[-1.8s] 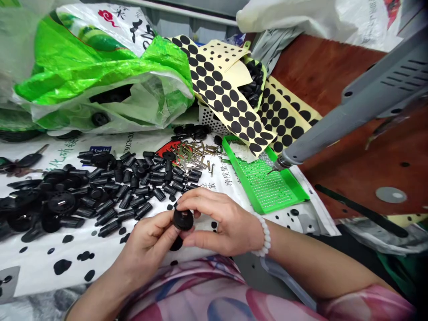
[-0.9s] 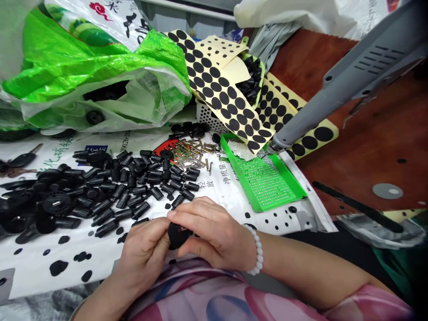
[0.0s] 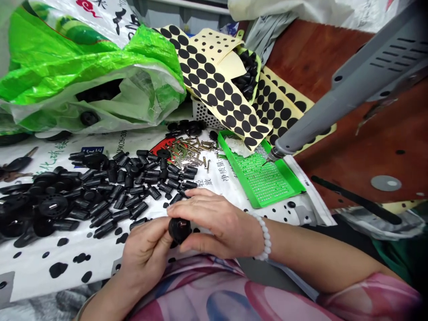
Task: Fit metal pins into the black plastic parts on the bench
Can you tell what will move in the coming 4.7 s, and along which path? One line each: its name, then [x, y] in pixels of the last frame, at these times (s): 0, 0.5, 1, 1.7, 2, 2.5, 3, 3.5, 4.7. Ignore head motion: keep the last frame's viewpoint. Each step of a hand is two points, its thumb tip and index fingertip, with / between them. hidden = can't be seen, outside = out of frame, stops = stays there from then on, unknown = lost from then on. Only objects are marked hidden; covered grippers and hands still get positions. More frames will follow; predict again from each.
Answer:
black plastic disc with metal pin: [179, 229] [177, 231] [178, 223] [210, 208] [198, 215] [177, 233] [181, 241] [180, 234] [184, 227]
black plastic cylindrical sleeve: hidden hidden hidden [139, 225] [143, 226] [163, 235] [170, 236] [168, 240] [177, 228]
left hand: [175, 229]/[180, 234] [168, 227]/[171, 240] [175, 223]/[179, 232] [131, 231]/[134, 216] [139, 231]/[146, 218] [162, 236]/[169, 225] [169, 236]/[175, 229] [168, 240]/[172, 232] [170, 238]/[183, 227]
right hand: [179, 256]/[171, 219] [175, 249]/[169, 221] [179, 259]/[171, 210] [218, 208]/[215, 206] [206, 216]/[201, 213] [187, 232]/[179, 230] [188, 248]/[176, 227] [174, 258]/[188, 235] [178, 224]/[188, 241]

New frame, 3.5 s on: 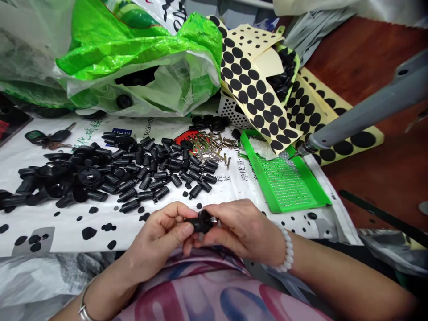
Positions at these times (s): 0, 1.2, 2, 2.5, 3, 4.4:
black plastic disc with metal pin: [204, 221] [206, 216] [209, 215] [208, 209] [205, 201] [196, 201]
black plastic cylindrical sleeve: [193, 225] [199, 216] [194, 215] [200, 211] [194, 204] [204, 205]
left hand: [193, 224]/[195, 218] [189, 224]/[204, 216] [189, 222]/[200, 195] [188, 219]/[202, 204] [189, 212]/[196, 193] [190, 203]/[191, 190]
right hand: [202, 241]/[209, 224] [203, 212]/[208, 230] [212, 227]/[196, 210] [208, 204]/[207, 224] [206, 210]/[199, 195] [205, 209]/[199, 201]

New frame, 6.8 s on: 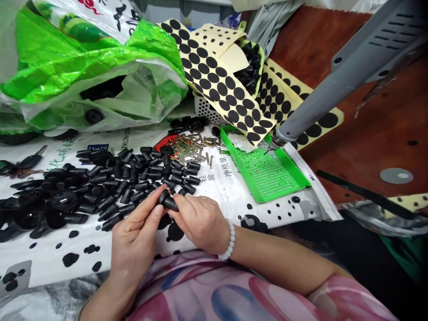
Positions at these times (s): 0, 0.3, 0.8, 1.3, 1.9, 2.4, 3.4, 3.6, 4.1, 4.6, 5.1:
black plastic disc with metal pin: [163, 199] [162, 198] [160, 194] [156, 195] [149, 196] [150, 192] [152, 197] [156, 202] [166, 206] [171, 214] [167, 203]
black plastic cylindrical sleeve: [171, 204] [172, 202] [170, 198] [163, 200] [157, 200] [161, 197] [161, 197] [164, 197] [177, 205] [175, 206] [173, 207]
left hand: [161, 206]/[159, 190] [161, 204]/[161, 188] [160, 203]/[157, 186] [156, 203]/[152, 188] [150, 204]/[146, 187] [149, 199]/[144, 185] [151, 211]/[127, 182] [157, 216]/[143, 189] [163, 212]/[162, 191] [169, 226]/[169, 199] [161, 218]/[168, 193]
right hand: [170, 211]/[173, 199] [167, 208]/[170, 211] [168, 204]/[165, 200] [162, 208]/[167, 195] [158, 191]/[158, 209] [151, 208]/[156, 192] [164, 194]/[161, 195] [171, 197]/[165, 199] [173, 215]/[171, 201] [180, 215]/[174, 211] [175, 203]/[172, 216]

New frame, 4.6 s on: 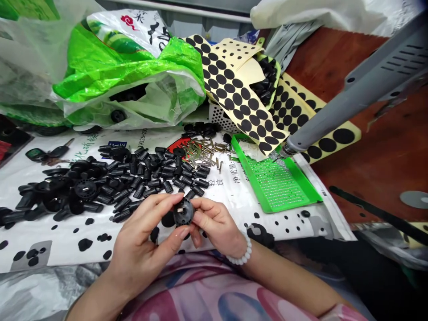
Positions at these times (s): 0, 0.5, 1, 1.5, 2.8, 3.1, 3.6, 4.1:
black plastic disc with metal pin: [183, 212] [179, 202] [165, 193] [164, 189] [149, 185] [153, 186] [153, 187] [166, 208]
black plastic cylindrical sleeve: [186, 205] [184, 206] [172, 195] [171, 195] [158, 192] [160, 190] [158, 192] hidden
left hand: [179, 223]/[183, 197] [172, 215]/[182, 191] [165, 199]/[164, 186] [161, 197]/[162, 182] [148, 190]/[148, 179] [151, 192]/[150, 179] [149, 196]/[151, 178] unknown
right hand: [191, 214]/[184, 210] [187, 202]/[183, 215] [168, 199]/[176, 212] [171, 202]/[173, 204] [150, 204]/[163, 198] [156, 194]/[162, 205] [156, 192]/[156, 205] [166, 217]/[160, 218]

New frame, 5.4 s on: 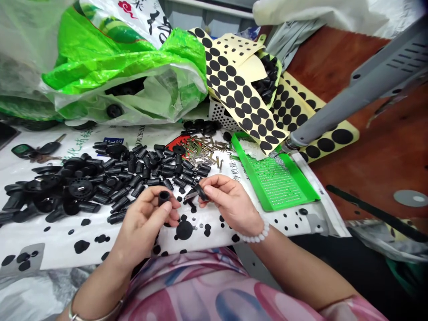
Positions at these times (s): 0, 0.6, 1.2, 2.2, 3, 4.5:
black plastic disc with metal pin: [202, 193] [222, 191] stops
black plastic cylindrical sleeve: [164, 198] [156, 191] [159, 204] [177, 210] [179, 219] [185, 216]
small black plastic insert: [193, 207] [193, 207] hidden [183, 208] [186, 217] hidden
left hand: [174, 200]/[173, 195] [163, 198]/[160, 184] [163, 212]/[163, 193] [177, 215]/[181, 201] [179, 223]/[189, 214] [183, 222]/[191, 211]
right hand: [203, 186]/[202, 187] [194, 202]/[191, 202] [183, 210]/[179, 209] [189, 210]/[185, 211] [191, 217]/[186, 217] [197, 214]/[190, 210]

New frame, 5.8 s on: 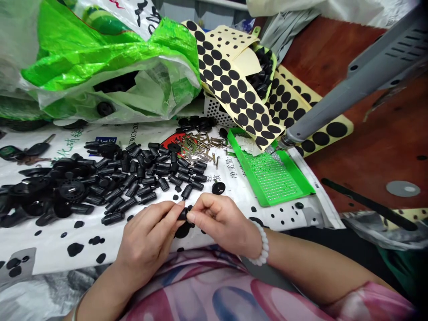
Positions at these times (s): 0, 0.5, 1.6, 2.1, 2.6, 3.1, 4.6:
black plastic disc with metal pin: [218, 188] [218, 188] [218, 188] [218, 188] [226, 187] [201, 202] [198, 224]
black plastic cylindrical sleeve: [182, 215] [184, 226] [190, 231] [182, 219] [184, 217] [192, 225] [181, 253]
small black plastic insert: [189, 209] [190, 223] hidden [190, 211] [191, 210] hidden hidden
left hand: [176, 220]/[183, 205] [178, 233]/[190, 216] [190, 236]/[200, 231] [177, 224]/[186, 217] [180, 222]/[187, 215] [190, 230]/[197, 217] [175, 250]/[188, 239]
right hand: [189, 215]/[196, 222] [194, 231]/[198, 236] [200, 229]/[200, 235] [229, 194]/[219, 183] [227, 184]/[226, 182] [204, 195]/[205, 194] [201, 255]/[198, 216]

